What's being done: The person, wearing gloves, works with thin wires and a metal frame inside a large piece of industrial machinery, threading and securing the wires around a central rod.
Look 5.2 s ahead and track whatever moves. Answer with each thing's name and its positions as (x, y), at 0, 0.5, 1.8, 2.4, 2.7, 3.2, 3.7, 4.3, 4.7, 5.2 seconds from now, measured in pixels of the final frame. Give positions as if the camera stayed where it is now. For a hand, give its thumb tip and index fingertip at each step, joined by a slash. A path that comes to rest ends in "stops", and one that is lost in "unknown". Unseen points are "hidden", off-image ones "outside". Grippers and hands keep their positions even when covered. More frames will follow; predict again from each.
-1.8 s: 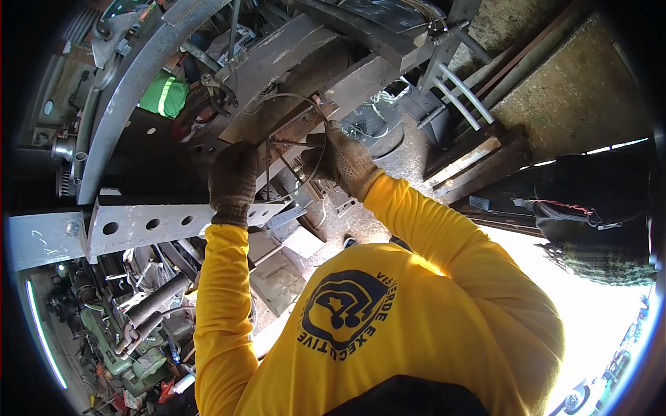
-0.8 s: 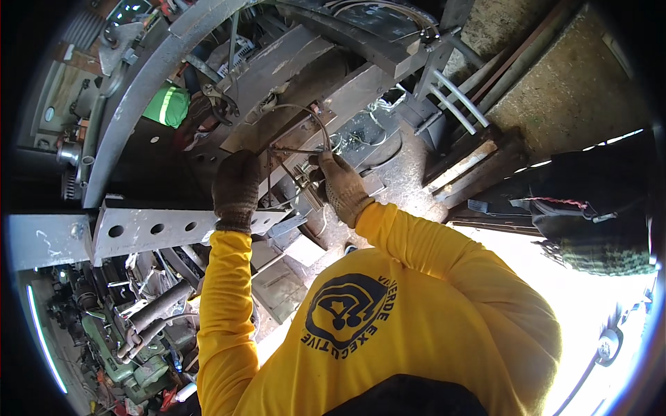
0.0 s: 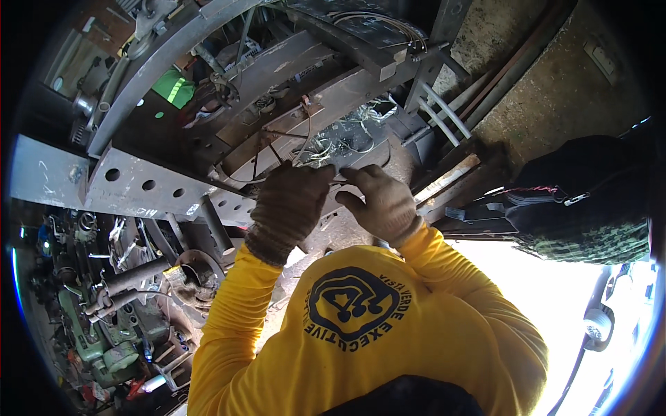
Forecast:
curved thin metal rod: (331, 183) (347, 154) (338, 163) (319, 146) (321, 145) (315, 140) (317, 142) (316, 132) stops
left hand: (324, 188)/(330, 169) (355, 214)/(337, 171) (335, 207)/(331, 181) (310, 204)/(314, 177) (309, 203)/(310, 176) (306, 192)/(305, 174) (308, 187)/(305, 179) (299, 188)/(300, 170) (313, 177)/(310, 164) (301, 178)/(302, 158)
right hand: (342, 194)/(345, 174) (349, 163)/(341, 175) (339, 115)/(300, 135) (325, 120)/(292, 131) (328, 116)/(290, 131) (326, 114)/(296, 128) (329, 117)/(293, 130) (332, 120)/(297, 132) (329, 115)/(292, 131) (323, 133)/(300, 134)

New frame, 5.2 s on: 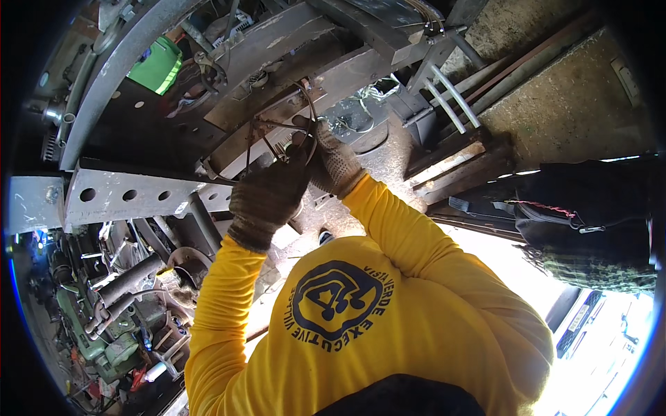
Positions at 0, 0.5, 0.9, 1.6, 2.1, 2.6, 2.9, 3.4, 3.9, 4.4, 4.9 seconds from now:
curved thin metal rod: (314, 122) (317, 115) (314, 110) (312, 108) (312, 107) (310, 105) (311, 105) (312, 104) (310, 74) (296, 93) (324, 43)
left hand: (300, 172)/(301, 149) (309, 162)/(306, 143) (301, 162)/(301, 139) (307, 151)/(300, 135) (303, 151)/(297, 137) (305, 146)/(299, 131) (306, 147)/(300, 130) (304, 144)/(295, 132) (228, 128)/(235, 134) (251, 129)/(261, 118) (260, 136)/(279, 121)
right hand: (325, 121)/(299, 120) (323, 116)/(298, 121) (318, 118)/(298, 122) (316, 118)/(295, 121) (314, 119)/(294, 121) (313, 115)/(295, 120) (310, 117)/(293, 122) (335, 110)/(315, 118) (414, 84)/(362, 78) (386, 89)/(367, 97) (416, 72)/(391, 76)

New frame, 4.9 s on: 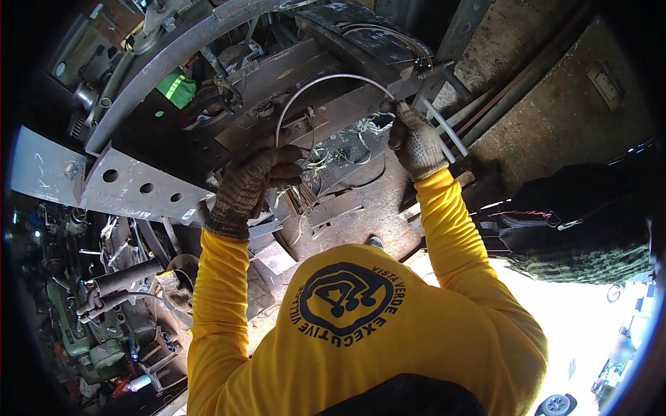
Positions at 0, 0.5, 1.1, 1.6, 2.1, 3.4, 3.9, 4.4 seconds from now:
curved thin metal rod: (328, 77) (322, 84) (309, 143) (304, 159) (315, 179) (324, 201) (317, 174) (390, 31)
left hand: (271, 150)/(287, 141) (272, 144)/(280, 141) (238, 165)/(251, 148) (235, 168)/(237, 152) (232, 166)/(247, 151) (232, 160)/(250, 159) (229, 147)/(247, 135) (258, 152)/(257, 143)
right hand: (404, 103)/(383, 107) (399, 111)/(380, 110) (389, 116)/(362, 109) (364, 124)/(349, 122) (369, 95)/(347, 97) (327, 144)/(323, 131) (376, 107)/(365, 107) (435, 22)/(431, 20)

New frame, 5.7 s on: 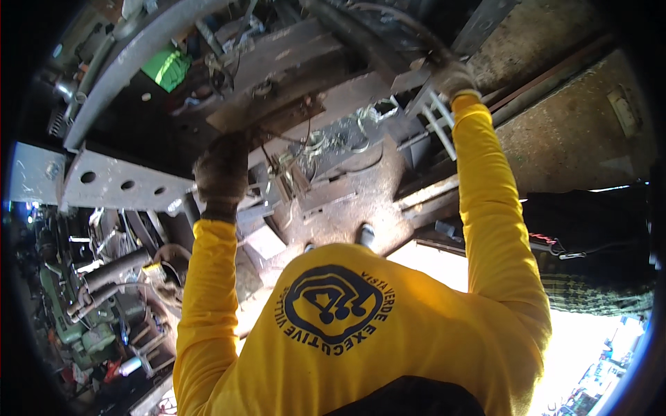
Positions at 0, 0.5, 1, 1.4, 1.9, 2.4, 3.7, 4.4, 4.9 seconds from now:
thin rusty metal rod: hidden hidden hidden hidden hidden (307, 222) (339, 143) (356, 150) (350, 156)
left hand: (247, 141)/(244, 135) (252, 144)/(247, 138) (241, 146)/(248, 128) (248, 143)/(246, 126) (246, 144)/(245, 126) (252, 147)/(243, 133) (352, 167)/(355, 149) (233, 128)/(231, 121) (232, 128)/(228, 123)
right hand: (428, 58)/(429, 46) (375, 171)/(381, 157) (303, 218)/(305, 220) (282, 191)/(287, 194) (288, 201)/(294, 203) (332, 270)/(333, 271) (368, 197)/(362, 178) (377, 186)/(376, 170) (367, 192)/(365, 176)

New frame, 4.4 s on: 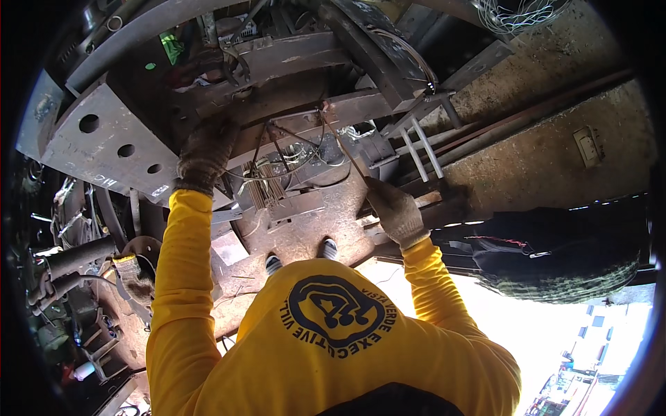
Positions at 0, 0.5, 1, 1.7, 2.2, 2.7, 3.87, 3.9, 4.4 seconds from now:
thin rusty metal rod: (352, 159) (347, 164) (347, 167) (338, 179) (330, 180) (326, 173) (314, 154) (315, 155) (320, 138)
left hand: (234, 121)/(229, 114) (233, 121)/(226, 115) (234, 120)/(228, 115) (238, 119)/(231, 121) (236, 121)/(227, 120) (224, 132)/(230, 119) (227, 134)/(226, 125) (225, 134)/(226, 124) (223, 129)/(224, 124)
right hand: (370, 194)/(367, 180) (361, 198)/(357, 184) (362, 196)/(354, 184) (339, 196)/(320, 194) (320, 206)/(307, 190) (322, 189)/(309, 181) (307, 157)/(291, 155) (307, 157)/(290, 154) (308, 163)/(300, 150)

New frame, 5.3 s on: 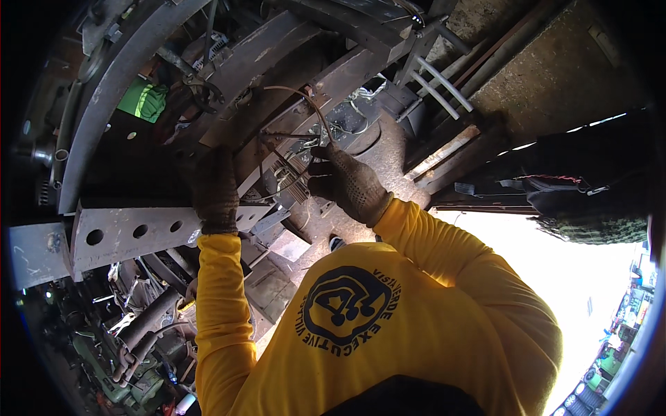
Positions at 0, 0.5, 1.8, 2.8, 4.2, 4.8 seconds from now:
thin rusty metal rod: (324, 121) (320, 122) (313, 102) (306, 99) (300, 97) (316, 117)
right hand: (331, 145)/(315, 154) (314, 152)/(299, 162) (314, 138)/(304, 134) (325, 126)/(304, 141) (324, 114)/(303, 134) (317, 129)/(309, 131)

